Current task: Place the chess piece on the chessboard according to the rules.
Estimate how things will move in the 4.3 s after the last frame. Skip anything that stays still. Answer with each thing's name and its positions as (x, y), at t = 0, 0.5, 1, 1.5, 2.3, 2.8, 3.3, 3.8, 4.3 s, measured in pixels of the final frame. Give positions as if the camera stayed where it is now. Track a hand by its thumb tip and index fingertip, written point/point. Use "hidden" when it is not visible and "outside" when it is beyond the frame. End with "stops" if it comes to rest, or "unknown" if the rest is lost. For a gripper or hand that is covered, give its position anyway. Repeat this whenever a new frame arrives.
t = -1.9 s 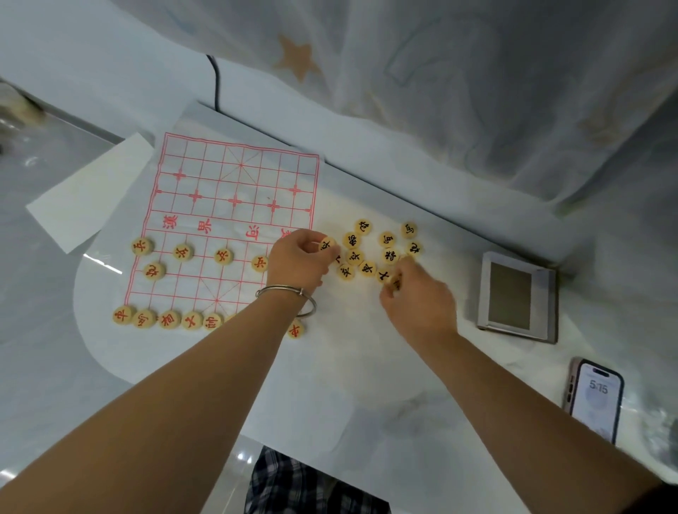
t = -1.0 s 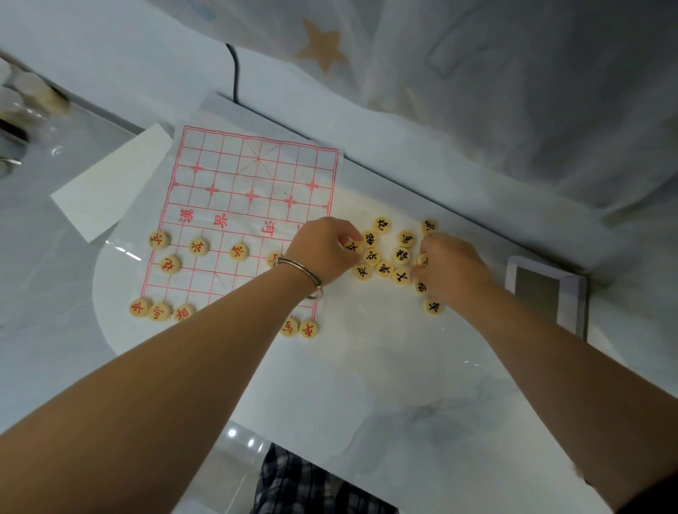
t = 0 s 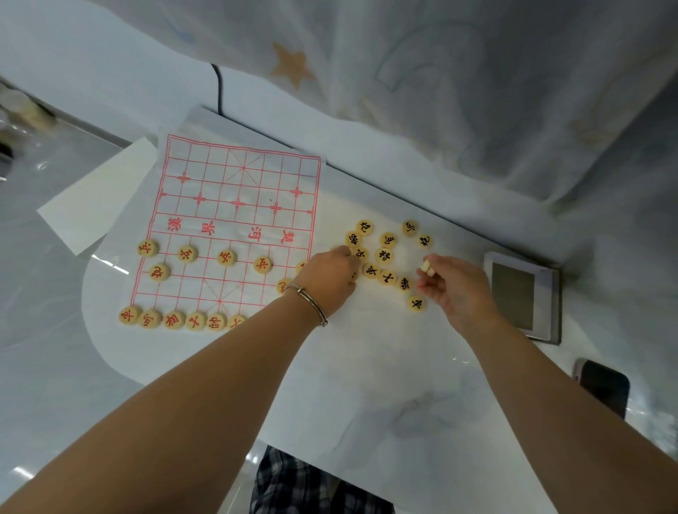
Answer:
black soldier chess piece: hidden hidden hidden hidden hidden hidden hidden (179, 183) (228, 192)
black soldier chess piece: (346, 259) (346, 252) (311, 244) (307, 225) (121, 173) (159, 187) stops
black soldier chess piece: (427, 266) (418, 250) (387, 243) (356, 236) (188, 170) (211, 190) (198, 198) hidden hidden
black soldier chess piece: (431, 272) (420, 257) hidden hidden hidden hidden hidden (225, 180) (298, 208)
left hand: (353, 272)/(353, 268) (351, 259)/(355, 248) (320, 248)/(316, 238) (314, 228)/(308, 216) (122, 174)/(133, 178) (159, 183)/(173, 174) (162, 186)/(175, 176) (185, 182)/(198, 166) (234, 191)/(236, 177)
right hand: (426, 258)/(421, 262) (418, 243)/(405, 245) (363, 259)/(361, 259) (368, 242)/(367, 249) (183, 172)/(178, 181) (200, 186)/(209, 180) (186, 193)/(198, 189) (219, 182)/(243, 179) (287, 210)/(302, 198)

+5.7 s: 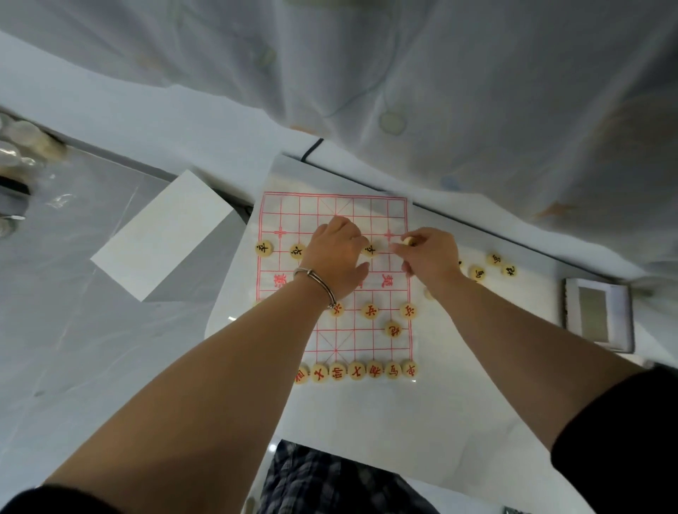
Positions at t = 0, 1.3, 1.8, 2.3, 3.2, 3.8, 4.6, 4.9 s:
black cannon chess piece: (455, 263) (455, 263) (455, 263) (455, 263) (455, 263) (400, 255) (304, 239) (264, 222)
black cannon chess piece: (509, 269) (509, 269) (509, 269) (509, 269) (509, 269) (500, 285) (393, 234) (335, 229)
left hand: (373, 257)/(370, 236) (384, 268)/(380, 222) (386, 271)/(392, 229) (436, 303)/(447, 271) (453, 305)/(453, 295) (459, 268)/(464, 255) (297, 238)/(308, 219) (256, 217)/(273, 195)
right hand: (390, 244)/(400, 238) (411, 252)/(408, 247) (424, 238)/(418, 239) (519, 260)/(515, 265) (522, 288)/(510, 265) (495, 285)/(495, 279) (391, 237)/(386, 222) (336, 228)/(335, 208)

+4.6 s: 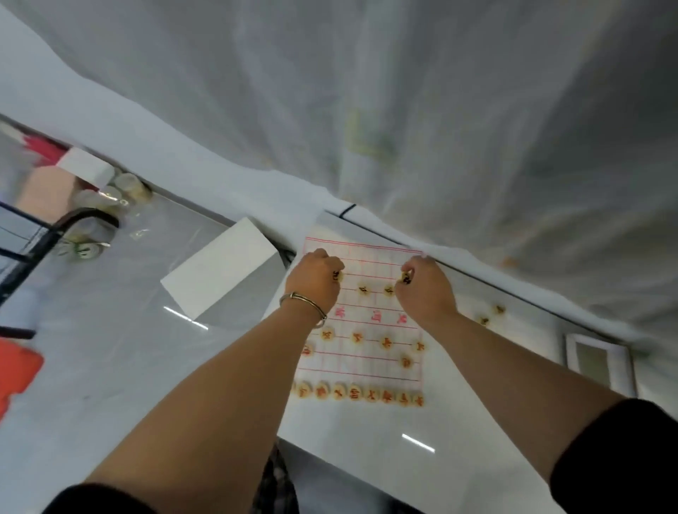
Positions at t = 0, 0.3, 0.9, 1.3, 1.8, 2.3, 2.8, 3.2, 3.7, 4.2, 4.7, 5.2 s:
black cannon chess piece: (337, 276) (307, 261) (320, 269) stops
black cannon chess piece: (407, 278) (361, 270) (368, 273) (392, 272) (408, 283) stops
black horse chess piece: (499, 309) (499, 309) (499, 309) (499, 309) (499, 309) (499, 309) (499, 309) (499, 309) (499, 309) (487, 316) (481, 343) (481, 343)
left hand: (332, 273)/(341, 261) (302, 256)/(316, 241) (315, 267)/(332, 250) (319, 267)/(334, 248) (368, 286)/(380, 272) (369, 285)/(382, 267) (391, 282)/(403, 265) (415, 258)/(426, 252) (474, 289)/(487, 287) (449, 326)/(468, 308) (460, 329)/(469, 317) (468, 328)/(472, 318)
right hand: (405, 279)/(402, 268) (362, 269)/(362, 254) (369, 272)/(367, 260) (393, 275)/(390, 260) (414, 287)/(404, 269) (410, 283)/(406, 275) (435, 276)/(437, 272) (453, 260)/(450, 257) (513, 288)/(505, 285) (501, 312)/(496, 315) (519, 317)/(509, 296) (530, 322)/(517, 303)

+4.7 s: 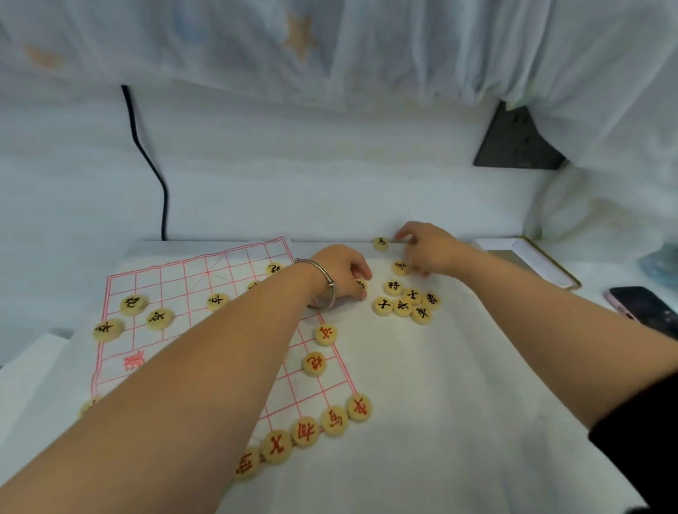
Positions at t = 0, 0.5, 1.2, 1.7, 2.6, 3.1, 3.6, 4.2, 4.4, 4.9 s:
black chariot chess piece: (422, 314) (422, 314) (416, 317) (456, 287) hidden hidden hidden hidden hidden hidden
black elephant chess piece: (361, 286) (361, 286) (361, 286) (361, 286) (361, 286) (360, 284) (428, 265) hidden hidden hidden
black advisor chess piece: (412, 296) (412, 296) (412, 296) (412, 296) (412, 296) (412, 296) (412, 296) (409, 290) (404, 267) hidden
black general chess piece: (393, 287) (393, 287) (393, 287) (393, 287) (393, 287) (393, 287) (393, 287) (393, 287) (393, 287) (372, 269)
left hand: (367, 292)/(371, 277) (375, 286)/(374, 275) (373, 287)/(376, 272) (369, 268)/(381, 248) (349, 264)/(360, 249) (325, 247)/(340, 239) (328, 253)/(344, 246) (336, 259)/(351, 253) (335, 259)/(349, 253) (306, 256)/(321, 248)
right hand: (416, 246)/(396, 238) (425, 238)/(403, 229) (405, 331)/(418, 307) (452, 289)/(444, 273) (374, 253)/(378, 243) (357, 289)/(360, 289) (413, 273)/(411, 273) (409, 300)/(400, 293) (409, 270)/(398, 263) (382, 276)/(363, 265)

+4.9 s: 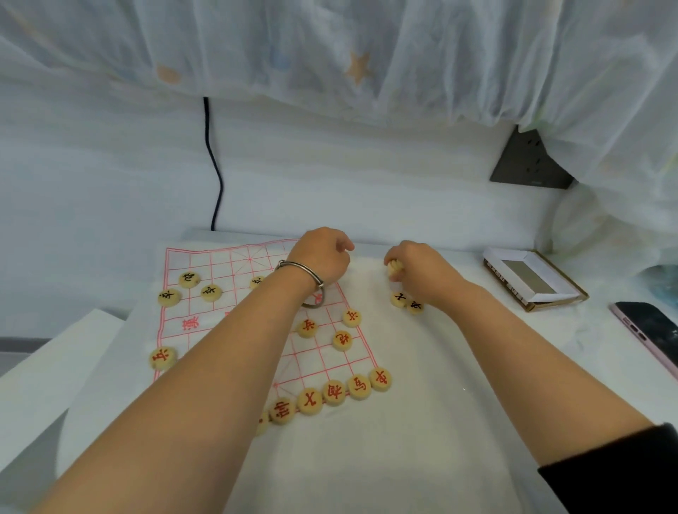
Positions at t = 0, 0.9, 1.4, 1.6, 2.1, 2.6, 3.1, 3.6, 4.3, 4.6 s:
black horse chess piece: hidden hidden hidden hidden hidden hidden hidden (308, 217) (298, 239) (298, 239)
black elephant chess piece: hidden hidden hidden hidden hidden (292, 218) (282, 236) (282, 241) stops
black advisor chess piece: hidden hidden (275, 228) (265, 238) (267, 244) stops
black general chess piece: (395, 267) (248, 233) (248, 245) stops
left hand: (340, 249)/(352, 244) (193, 245)/(216, 236) (220, 252)/(245, 227) (222, 256)/(248, 235) (223, 252)/(248, 236) (255, 243)/(268, 235) (250, 248)/(267, 236) (254, 249)/(272, 235) (263, 248)/(274, 238) (270, 250)/(280, 235)
right hand: (404, 273)/(386, 263) (249, 236)/(240, 228) (270, 238)/(269, 225) (261, 248)/(262, 237) (257, 234)/(262, 221) (292, 210)/(278, 212) (275, 242)/(276, 233) (309, 203)/(302, 212) (297, 234)/(301, 247) (304, 245)/(303, 252)

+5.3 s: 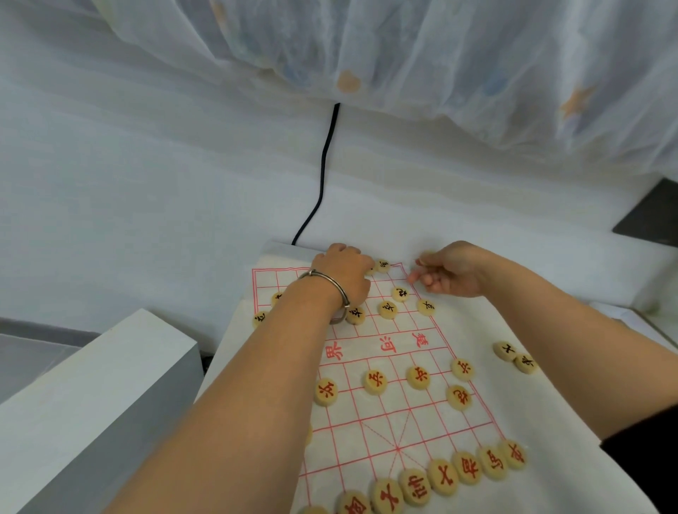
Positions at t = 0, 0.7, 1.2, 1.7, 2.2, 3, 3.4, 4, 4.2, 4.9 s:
black chariot chess piece: (421, 263) (406, 270) stops
left hand: (365, 274)/(370, 261) (366, 275)/(374, 261) (365, 272)/(372, 259) (373, 313)/(380, 298) (424, 442)/(437, 421) outside outside outside outside (514, 496)/(512, 479)
right hand: (423, 261)/(417, 265) (410, 266)/(418, 269) (412, 261)/(414, 265) (445, 284)/(437, 290) (541, 432)/(520, 413) outside outside outside outside (591, 460)/(557, 435)

